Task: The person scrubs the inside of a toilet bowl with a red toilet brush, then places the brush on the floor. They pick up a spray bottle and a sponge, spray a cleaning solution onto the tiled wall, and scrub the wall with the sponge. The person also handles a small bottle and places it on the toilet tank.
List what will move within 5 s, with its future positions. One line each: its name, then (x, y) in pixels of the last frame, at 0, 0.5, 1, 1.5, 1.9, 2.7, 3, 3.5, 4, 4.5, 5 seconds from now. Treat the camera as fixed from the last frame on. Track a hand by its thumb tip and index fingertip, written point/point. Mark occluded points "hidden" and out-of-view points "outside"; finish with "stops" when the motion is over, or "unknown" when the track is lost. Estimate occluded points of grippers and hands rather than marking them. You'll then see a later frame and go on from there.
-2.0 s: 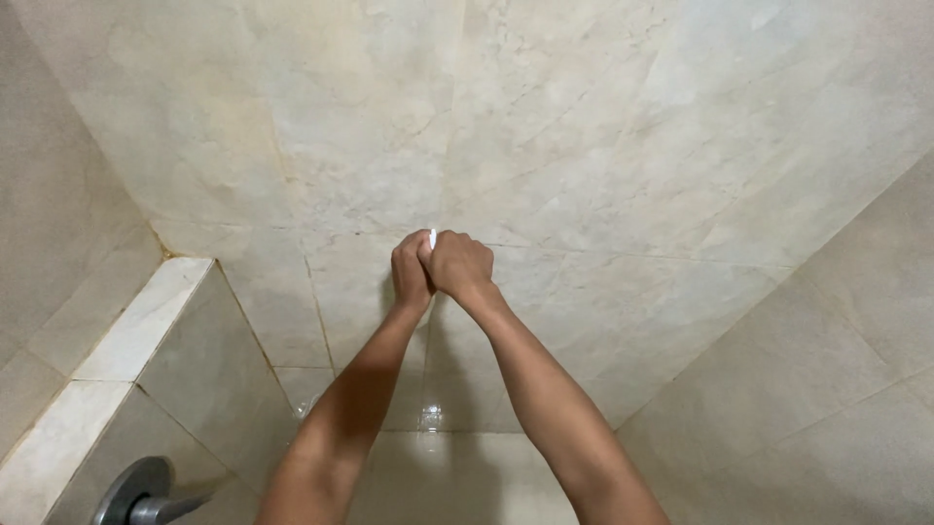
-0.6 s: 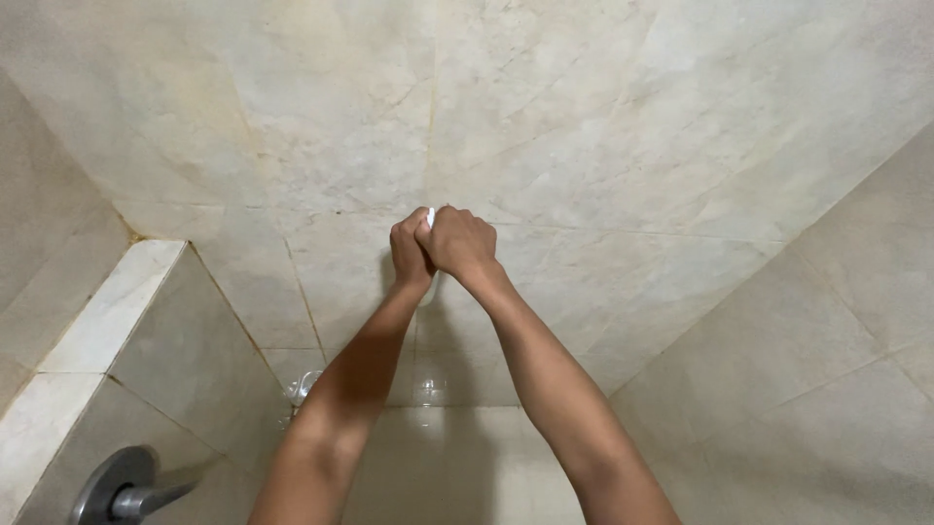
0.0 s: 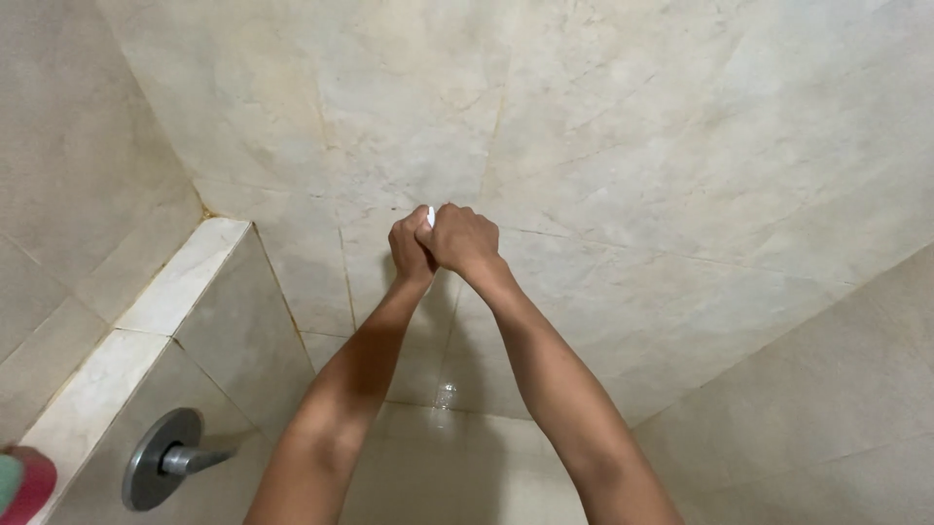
white spray bottle: (430, 227) (410, 228) (404, 237) (399, 249) (392, 249) (382, 272) (340, 286) (159, 319) outside outside outside
left hand: (434, 216)/(425, 230) (417, 212)/(405, 225) (407, 223)/(409, 229) (409, 222)/(394, 192) (401, 211)/(390, 188) (391, 218)/(391, 212) (348, 228)/(338, 214) (158, 275)/(121, 258) outside outside outside
right hand: (427, 225)/(442, 242) (405, 223)/(419, 245) (394, 230)/(412, 245) (389, 229)/(406, 244) (387, 224)/(397, 246) (377, 227)/(390, 252) (332, 243)/(354, 268) (121, 281)/(172, 299) outside/(4, 367) outside outside

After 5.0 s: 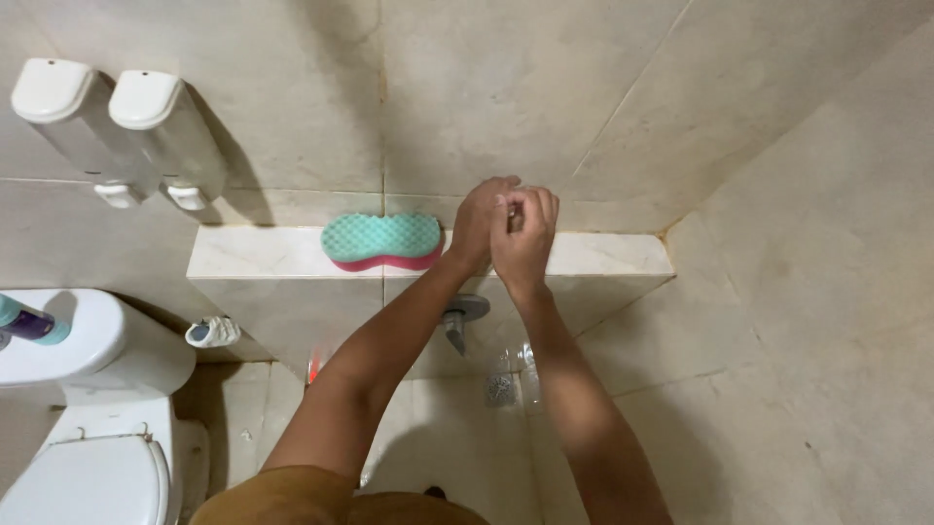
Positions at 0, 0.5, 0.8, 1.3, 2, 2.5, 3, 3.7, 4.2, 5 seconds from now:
teal and pink sponge: (382, 241) (382, 241) (382, 241) (389, 247) (447, 238) outside outside outside outside outside
left hand: (519, 210)/(515, 186) (460, 245)/(464, 218) (391, 267)/(382, 221) (386, 271)/(380, 222) (430, 266)/(450, 219) (865, 433)/outside outside outside outside outside
right hand: (499, 198)/(507, 200) (419, 225)/(415, 207) (385, 254)/(387, 221) (390, 269)/(394, 223) (454, 266)/(459, 221) (907, 475)/outside outside outside outside outside

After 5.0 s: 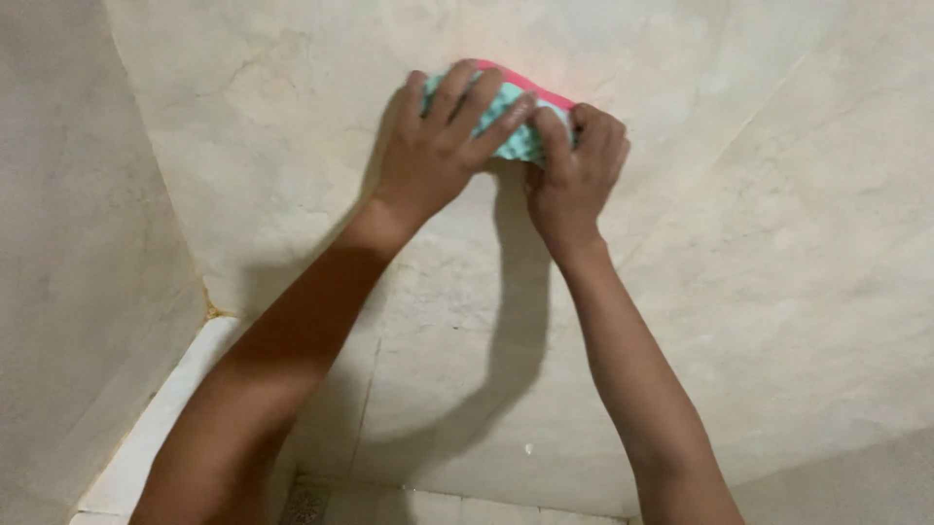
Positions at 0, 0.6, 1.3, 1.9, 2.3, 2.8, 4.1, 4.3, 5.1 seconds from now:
teal and pink sponge: (501, 114) (519, 210) (499, 200) (506, 206) (538, 174) (527, 204) (517, 159) (494, 209) (472, 199)
left hand: (492, 124)/(523, 99) (514, 221)/(539, 198) (499, 208)/(514, 184) (494, 212)/(511, 193) (531, 198)/(560, 157) (521, 231)/(540, 191) (500, 170)/(535, 142) (486, 223)/(503, 189) (468, 220)/(486, 188)
right hand: (538, 143)/(544, 112) (541, 236)/(544, 213) (525, 227)/(521, 205) (527, 229)/(525, 208) (566, 200)/(568, 176) (554, 229)/(549, 208) (554, 188)/(556, 158) (526, 235)/(520, 211) (508, 221)/(504, 191)

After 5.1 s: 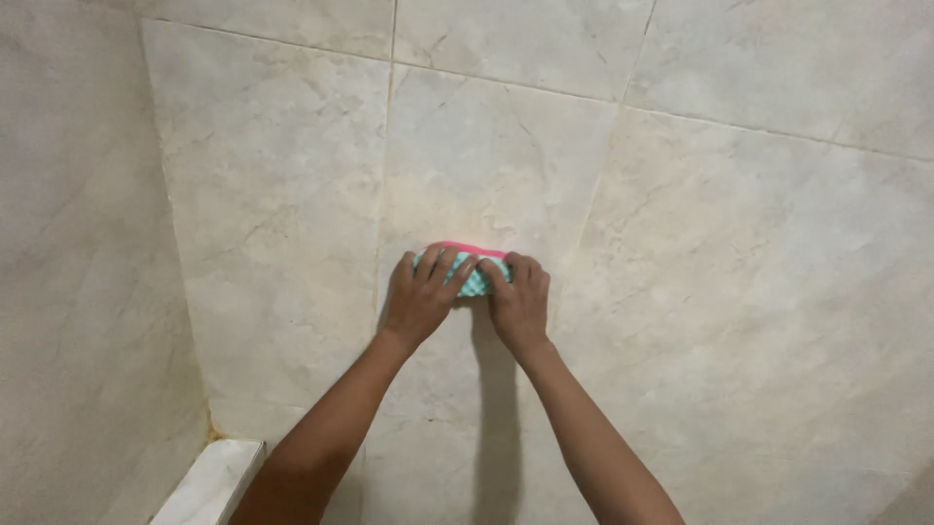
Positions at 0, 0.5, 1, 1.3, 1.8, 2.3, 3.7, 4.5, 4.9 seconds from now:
teal and pink sponge: (464, 270) (477, 251) (458, 274) (485, 251) (461, 247) (484, 245) (499, 243) (501, 220) (504, 235)
left hand: (463, 288)/(472, 259) (459, 261)/(484, 234) (448, 285)/(465, 260) (474, 267)/(492, 230) (449, 260)/(469, 229) (472, 266)/(493, 229) (483, 256)/(507, 226) (486, 232)/(509, 201) (487, 245)/(509, 218)
right hand: (495, 285)/(487, 260) (509, 271)/(495, 243) (495, 293)/(479, 269) (515, 270)/(513, 238) (503, 265)/(491, 232) (525, 261)/(517, 228) (538, 261)/(531, 228) (546, 237)/(534, 203) (554, 247)/(535, 220)

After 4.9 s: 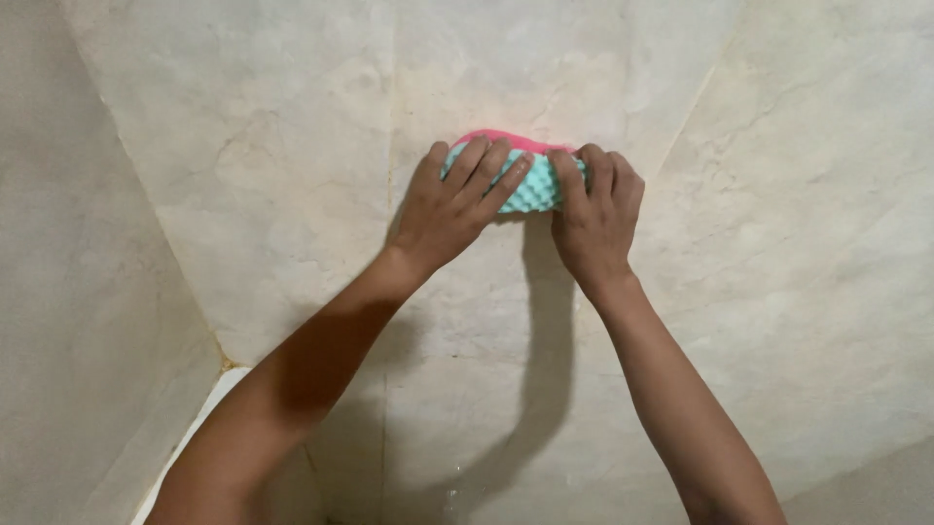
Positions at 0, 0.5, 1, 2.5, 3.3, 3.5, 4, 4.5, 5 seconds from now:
teal and pink sponge: (514, 174) (471, 210) (528, 189) (520, 204) (470, 224) (491, 235) (502, 197) (511, 217) (502, 218)
left hand: (492, 185)/(521, 152) (455, 223)/(475, 190) (507, 200)/(541, 175) (493, 216)/(526, 188) (457, 237)/(481, 207) (473, 249)/(496, 223) (484, 209)/(511, 179) (489, 227)/(516, 197) (482, 229)/(509, 198)
right hand: (575, 188)/(554, 154) (521, 223)/(507, 192) (580, 214)/(574, 171) (567, 225)/(556, 190) (525, 237)/(509, 206) (540, 253)/(527, 224) (551, 216)/(544, 180) (552, 236)/(544, 202) (551, 236)/(541, 201)

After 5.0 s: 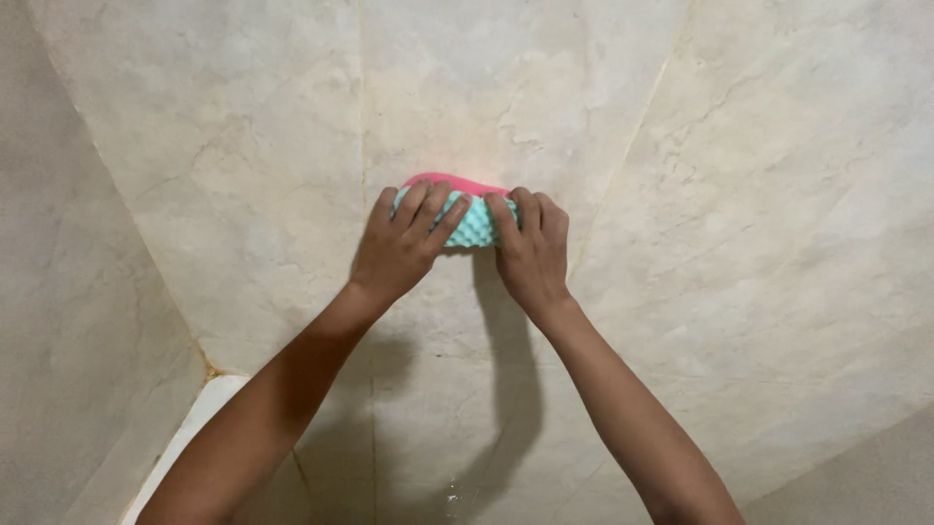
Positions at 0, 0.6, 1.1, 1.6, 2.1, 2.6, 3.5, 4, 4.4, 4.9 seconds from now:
teal and pink sponge: (457, 211) (459, 198) (495, 214) (507, 224) (526, 216) (529, 206) (459, 209) (433, 183) (413, 177) (395, 190)
left hand: (439, 224)/(460, 192) (435, 213)/(457, 175) (487, 236)/(501, 195) (500, 246)/(515, 206) (522, 233)/(537, 194) (518, 221)/(538, 187) (443, 219)/(465, 190) (415, 193)/(440, 160) (394, 194)/(421, 159) (373, 199)/(401, 168)
right hand: (507, 226)/(491, 193) (509, 210)/(492, 173) (543, 230)/(528, 195) (554, 242)/(543, 207) (572, 234)/(569, 198) (573, 227)/(567, 189) (514, 223)/(499, 191) (492, 200)/(475, 161) (477, 193)/(452, 155) (454, 199)/(433, 170)

